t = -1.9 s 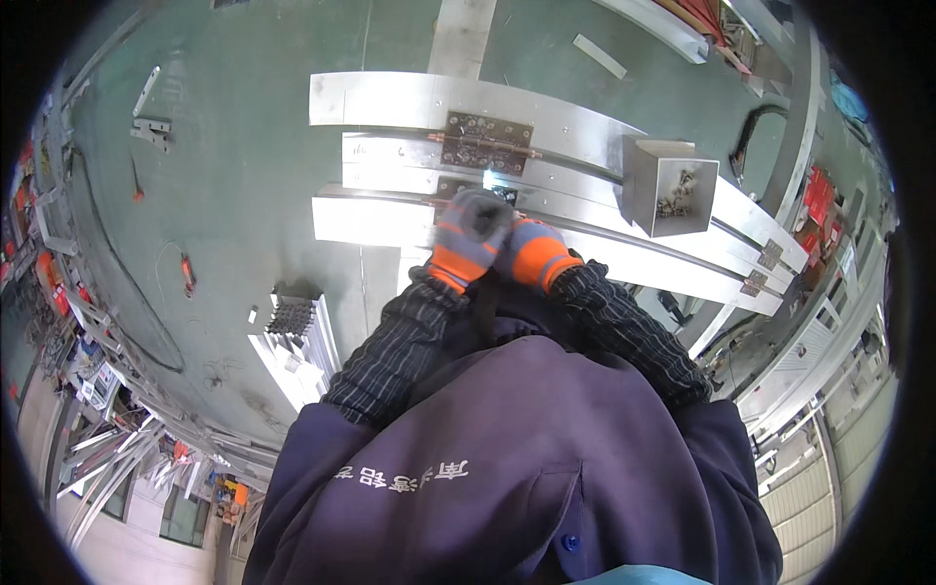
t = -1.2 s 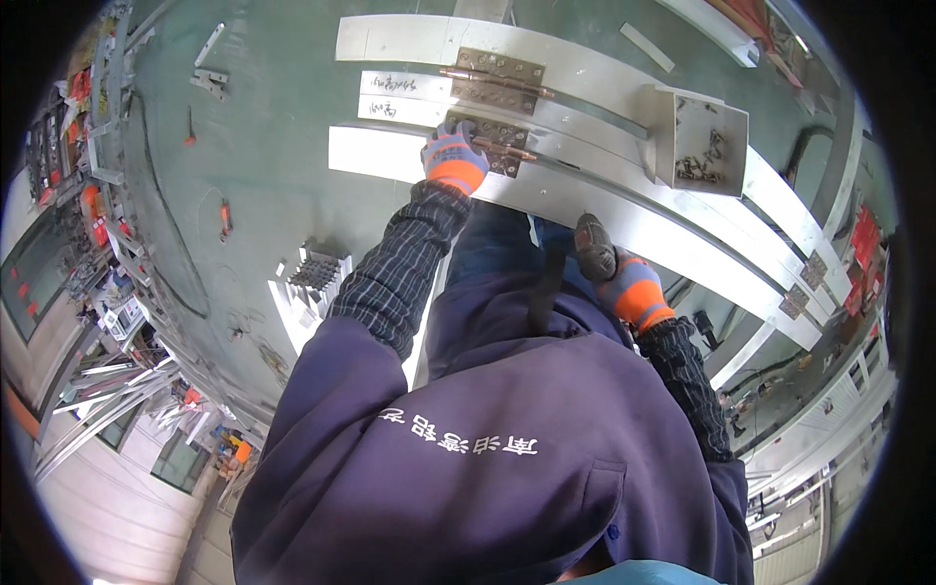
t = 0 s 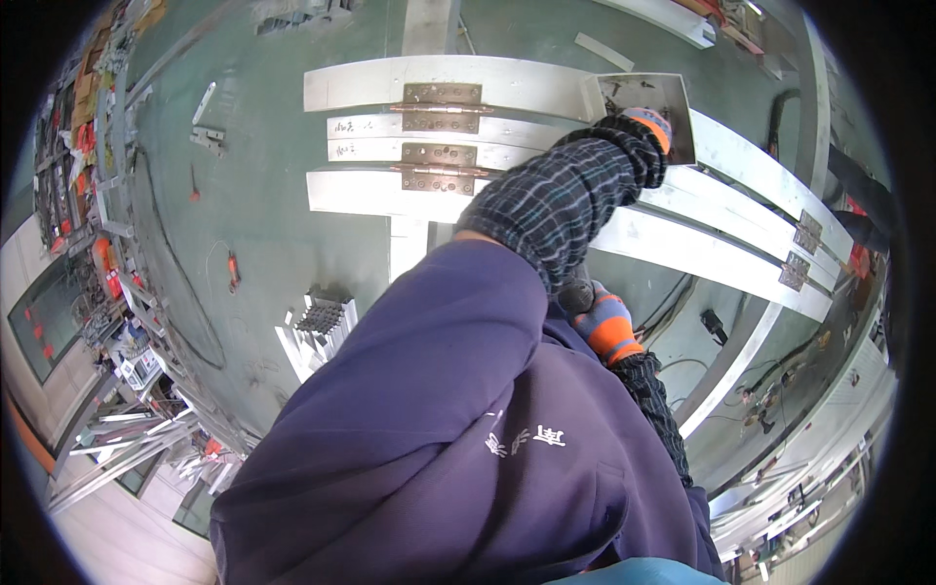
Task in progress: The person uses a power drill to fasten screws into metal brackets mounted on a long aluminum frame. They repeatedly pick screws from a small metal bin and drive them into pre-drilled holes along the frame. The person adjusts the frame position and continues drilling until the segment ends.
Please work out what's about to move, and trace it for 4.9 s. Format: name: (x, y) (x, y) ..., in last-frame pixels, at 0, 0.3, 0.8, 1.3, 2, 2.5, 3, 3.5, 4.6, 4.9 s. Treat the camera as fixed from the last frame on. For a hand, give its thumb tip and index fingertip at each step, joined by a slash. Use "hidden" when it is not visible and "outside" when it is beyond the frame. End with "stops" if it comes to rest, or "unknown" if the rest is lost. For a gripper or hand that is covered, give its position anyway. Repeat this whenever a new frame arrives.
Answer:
black cordless drill: (576, 290) (568, 274) (576, 263) (586, 259) (585, 248) (549, 246) (458, 204) (453, 202) (425, 192) (427, 190)
small metal screw: hidden hidden hidden hidden (549, 165) (509, 180) hidden hidden hidden hidden
left hand: (661, 136)/(656, 133) (648, 142)/(644, 140) (654, 125)/(652, 121) (580, 114)/(578, 101) (535, 155)/(543, 156) (489, 162)/(505, 171) (440, 162)/(459, 168) (448, 167)/(462, 172) (426, 173)/(417, 180) (428, 169)/(421, 179)
right hand: (572, 309)/(580, 289) (572, 307)/(581, 281) (581, 296)/(589, 269) (581, 292)/(588, 257) (576, 294)/(574, 245) (546, 286)/(543, 238) (466, 230)/(478, 201) (454, 229)/(473, 202) (434, 226)/(457, 209) (430, 221)/(455, 206)

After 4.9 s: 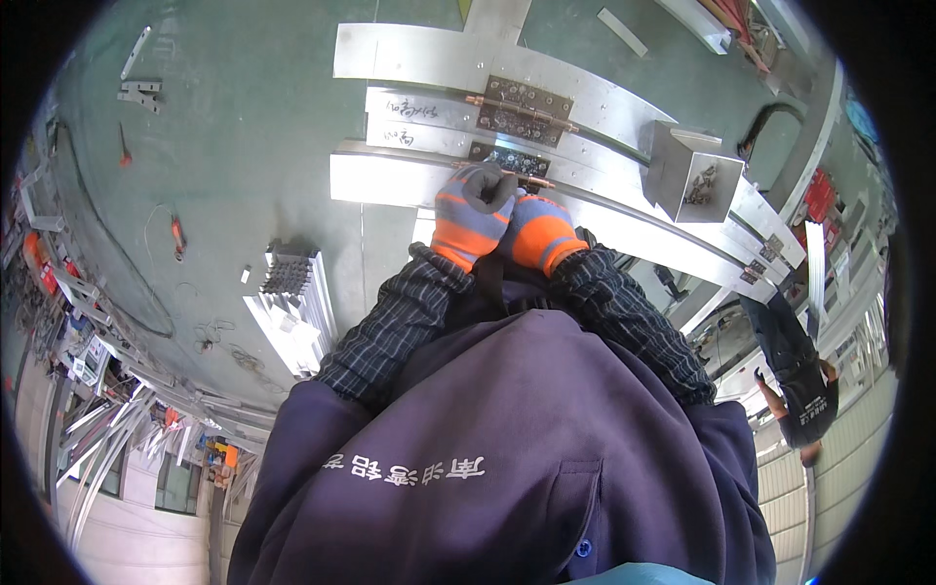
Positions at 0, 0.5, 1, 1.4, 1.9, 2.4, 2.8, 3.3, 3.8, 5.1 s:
left hand: (510, 183)/(499, 191) (516, 180)/(506, 186) (525, 174)/(510, 190) (527, 174)/(511, 192) (529, 174)/(512, 192) (528, 176)/(514, 194) (529, 178)/(514, 194) stops
right hand: (498, 230)/(515, 210) (503, 232)/(518, 214) (513, 232)/(522, 217) (511, 231)/(524, 219) (513, 229)/(524, 218) (508, 230)/(523, 217) (512, 233)/(525, 217) (509, 231)/(524, 215) (509, 231)/(525, 218) (519, 234)/(528, 218)

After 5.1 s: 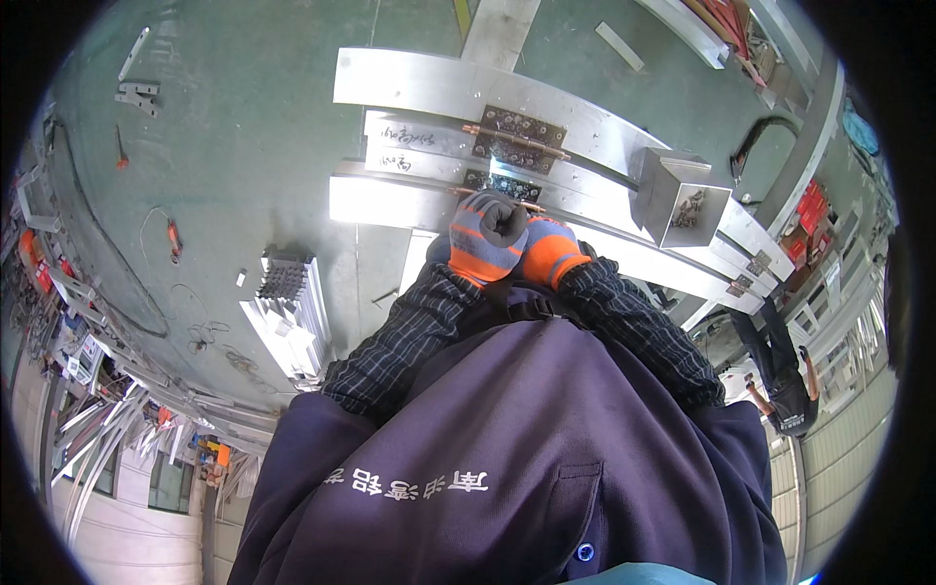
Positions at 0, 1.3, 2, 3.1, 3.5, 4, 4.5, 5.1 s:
black cordless drill: (505, 222) (491, 206) (585, 280) (617, 347) (631, 354) (661, 357) (685, 343) (713, 318)
small square metal screw bin: (683, 203) (683, 203) (683, 203) (731, 239) (725, 260) (725, 255) (729, 271) (729, 271)
left hand: (521, 212)/(509, 220) (479, 169)/(486, 177) (482, 190)/(465, 153) (695, 233)/(709, 216) (689, 243)/(697, 223) (690, 207)/(688, 195) (670, 206)/(669, 192) (718, 280)/(730, 255)
right hand: (509, 255)/(518, 239) (493, 231)/(506, 220) (585, 307)/(594, 288) (604, 348)/(605, 344) (619, 357)/(627, 348) (652, 364)/(654, 357) (677, 350)/(679, 345) (707, 329)/(710, 317)

